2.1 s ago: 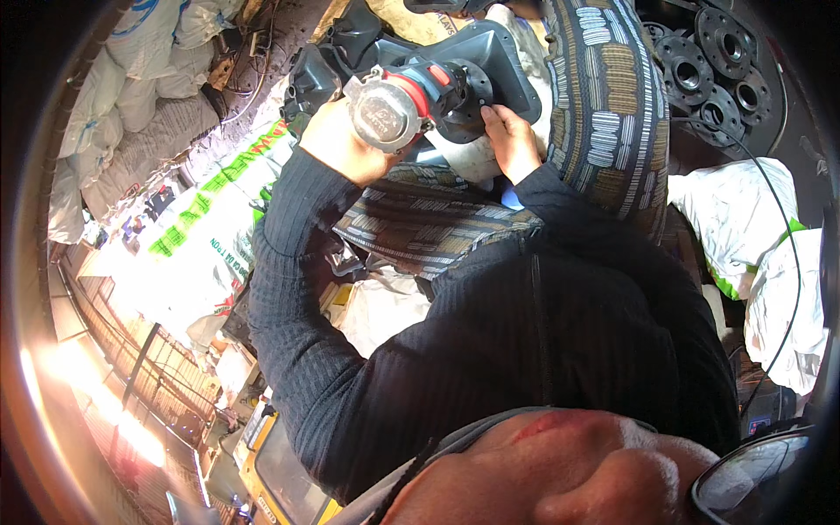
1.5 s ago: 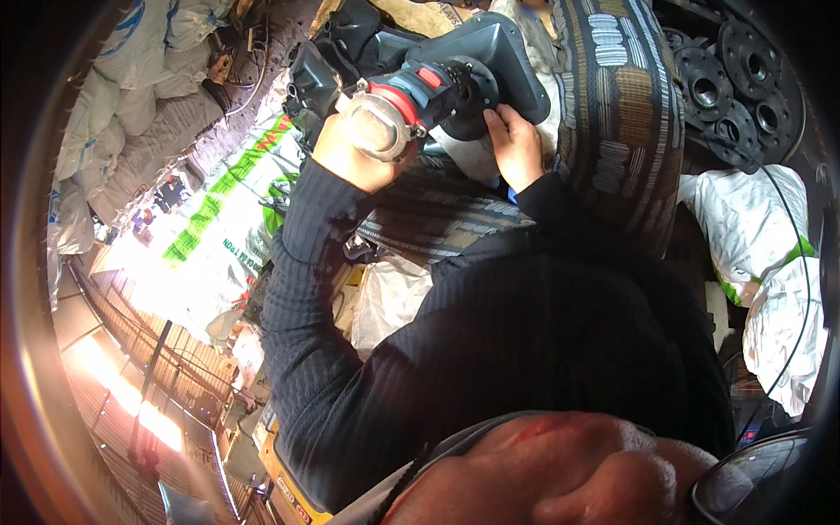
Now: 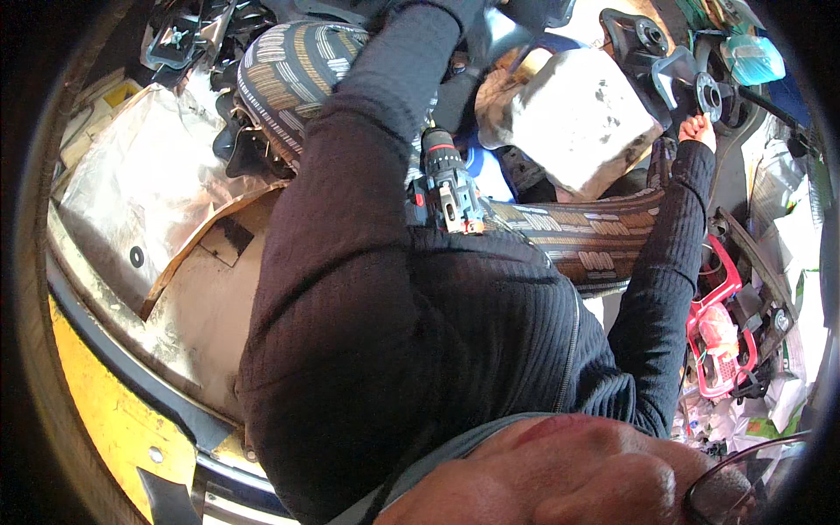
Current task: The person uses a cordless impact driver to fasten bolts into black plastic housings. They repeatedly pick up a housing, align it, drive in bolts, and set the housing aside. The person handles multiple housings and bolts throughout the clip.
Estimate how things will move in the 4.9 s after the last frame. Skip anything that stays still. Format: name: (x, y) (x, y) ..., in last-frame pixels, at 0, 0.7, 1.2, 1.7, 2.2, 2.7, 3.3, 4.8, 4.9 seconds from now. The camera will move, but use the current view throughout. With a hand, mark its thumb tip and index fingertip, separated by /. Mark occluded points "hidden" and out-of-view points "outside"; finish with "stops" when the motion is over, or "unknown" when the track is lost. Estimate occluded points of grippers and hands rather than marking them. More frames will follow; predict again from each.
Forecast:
black plastic housing with flange: (680, 87) (645, 46) stops
black plastic housing: hidden hidden hidden hidden hidden hidden outside (580, 125) (580, 125)
stained white support block: (577, 121) (586, 123) (593, 116) (565, 114) (552, 98) (568, 103) (605, 121) (636, 225) (636, 225)
right hand: (706, 111)/(702, 121) (667, 101)/(661, 100) (665, 119)/(665, 122) (640, 119)/(641, 124) (613, 104)/(617, 98) (628, 117)/(621, 109) (582, 120)/(570, 103) (631, 274)/(635, 267) (627, 275)/(632, 267)

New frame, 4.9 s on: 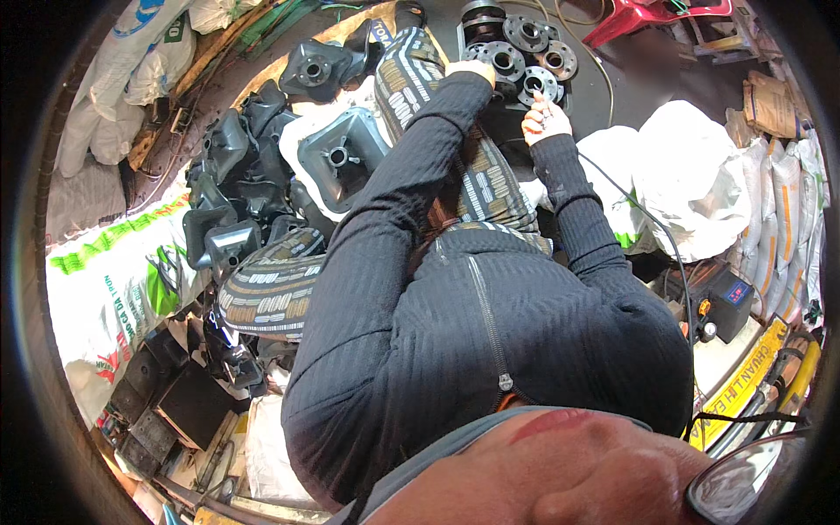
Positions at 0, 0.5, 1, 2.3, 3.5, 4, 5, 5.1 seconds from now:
round black flange with holes: (499, 63) (428, 58) (343, 155) (338, 156) (331, 156) (330, 159) (341, 160) (341, 160)
handful of silver bolts: hidden (529, 103) (391, 143) (369, 196) hidden hidden hidden hidden
left hand: (486, 78)/(483, 76) (394, 77)/(390, 71) (328, 163)/(329, 166) (350, 196)/(346, 185) (309, 157)/(311, 153) (306, 160)/(311, 157) stops
right hand: (546, 98)/(535, 92) (523, 88)/(516, 75) (381, 120)/(369, 121) (359, 181)/(346, 179) (347, 142)/(352, 146) (345, 151)/(350, 154) (354, 156)/(371, 160) (354, 157)/(372, 160)

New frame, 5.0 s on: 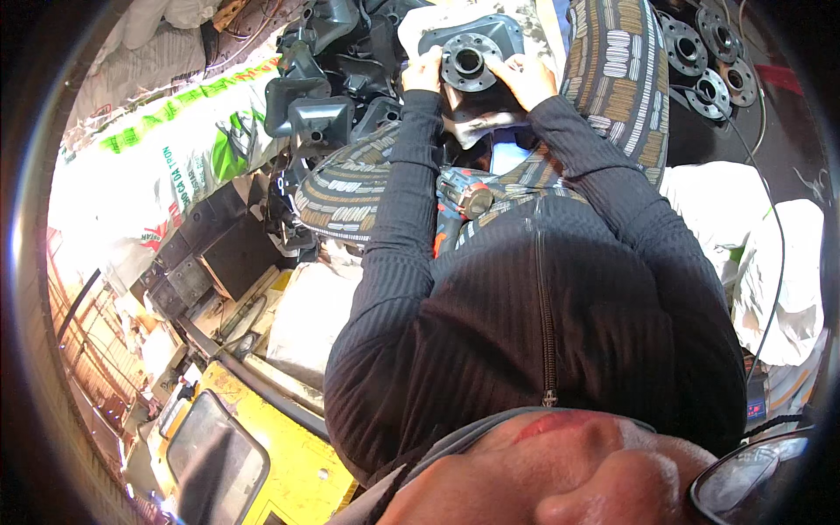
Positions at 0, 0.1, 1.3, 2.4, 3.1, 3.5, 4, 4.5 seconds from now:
blue and red cordless driver: (463, 194) (463, 194) (463, 194) (372, 101) (406, 103) (386, 66) (389, 77) (380, 116)
left hand: (433, 52)/(433, 54) (434, 52)/(435, 53) (450, 232)/(435, 185) (395, 127)/(377, 103) (400, 135)/(389, 102) (393, 98)/(383, 77) (392, 103)/(385, 87) (402, 150)/(383, 109)
right hand: (487, 64)/(504, 74) (487, 66)/(505, 74) (485, 68)/(504, 70) (483, 73)/(502, 80) (481, 73)/(500, 78) (482, 74)/(499, 80) (483, 77)/(496, 83) (513, 52)/(502, 48)

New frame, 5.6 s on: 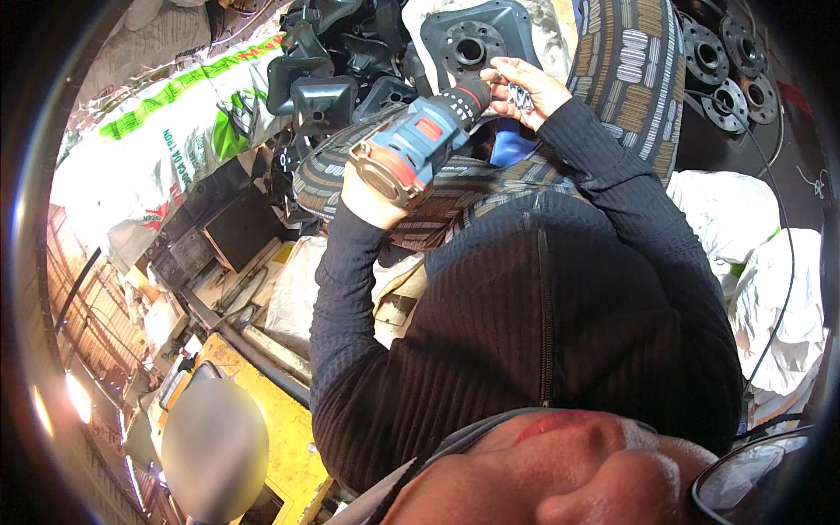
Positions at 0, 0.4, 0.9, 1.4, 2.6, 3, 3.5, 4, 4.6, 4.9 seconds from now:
blue and red cordless driver: (417, 144) (426, 145) (430, 107) (439, 91) (445, 206) (441, 215) stops
round black flange with holes: (471, 50) (471, 50) (468, 55) (467, 57) (470, 50) (475, 47) (480, 47) (487, 44) stops
handful of silver bolts: (520, 98) (524, 112) (518, 85) (515, 89) hidden hidden (546, 88) hidden hidden hidden
left hand: (430, 173)/(425, 137) (429, 183)/(416, 136) (421, 148)/(408, 115) (427, 129)/(419, 94) (439, 232)/(423, 198) (473, 76)/(474, 54) (529, 100)/(527, 88) (512, 69)/(469, 7) (509, 70)/(484, 14) (509, 69)/(480, 10)
right hand: (504, 64)/(492, 66) (509, 77)/(493, 78) (491, 78)/(495, 81) (488, 83)/(493, 89) (493, 71)/(494, 60) (497, 69)/(497, 60) (543, 54)/(517, 60) (531, 48)/(519, 54) stops

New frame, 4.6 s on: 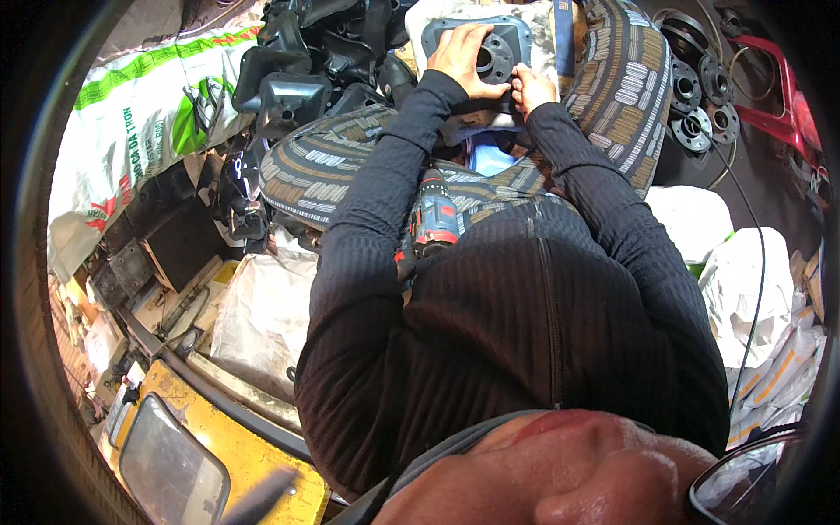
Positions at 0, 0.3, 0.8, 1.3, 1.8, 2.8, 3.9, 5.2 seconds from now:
handful of silver bolts: hidden hidden (534, 103) (514, 118) (507, 129) (514, 114) (523, 99) (511, 96)
left hand: (503, 85)/(491, 28) (504, 83)/(489, 24) (518, 114)/(530, 95) (500, 113)/(501, 102) (471, 109)/(471, 98) (451, 74)/(453, 59) (508, 124)/(509, 109) (485, 46)/(480, 40)
right hand: (517, 64)/(510, 72) (519, 64)/(510, 68) (535, 77)/(517, 70) (510, 90)/(492, 90) (500, 96)/(476, 99) (510, 86)/(490, 86) (529, 75)/(509, 68) (523, 69)/(501, 67)

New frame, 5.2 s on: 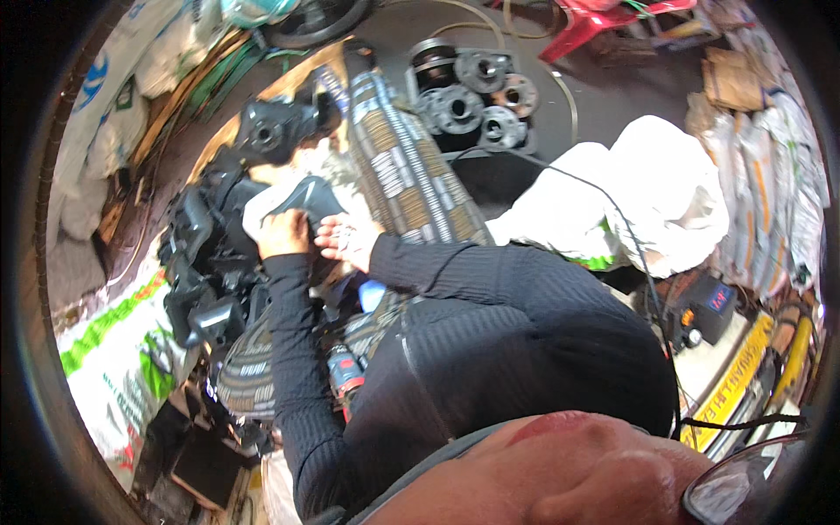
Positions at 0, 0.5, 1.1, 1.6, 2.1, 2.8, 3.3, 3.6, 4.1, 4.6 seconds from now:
blue and red cordless driver: (345, 373) (345, 373) (345, 373) (345, 373) (343, 370) (254, 279) (256, 273) (259, 253) (268, 245) (262, 277)
left hand: (303, 217)/(297, 215) (337, 252)/(334, 240) (295, 239)/(289, 230) (322, 242)/(315, 238) (342, 401)/(323, 375) (285, 299)/(271, 289) (285, 296)/(269, 275) (276, 293)/(262, 275) (275, 280)/(263, 246) (290, 300)/(275, 276)
right hand: (340, 212)/(325, 223) (330, 222)/(317, 233) (329, 225)/(320, 236) (338, 212)/(327, 213) (306, 208)/(313, 211) (303, 218)/(305, 216) stops

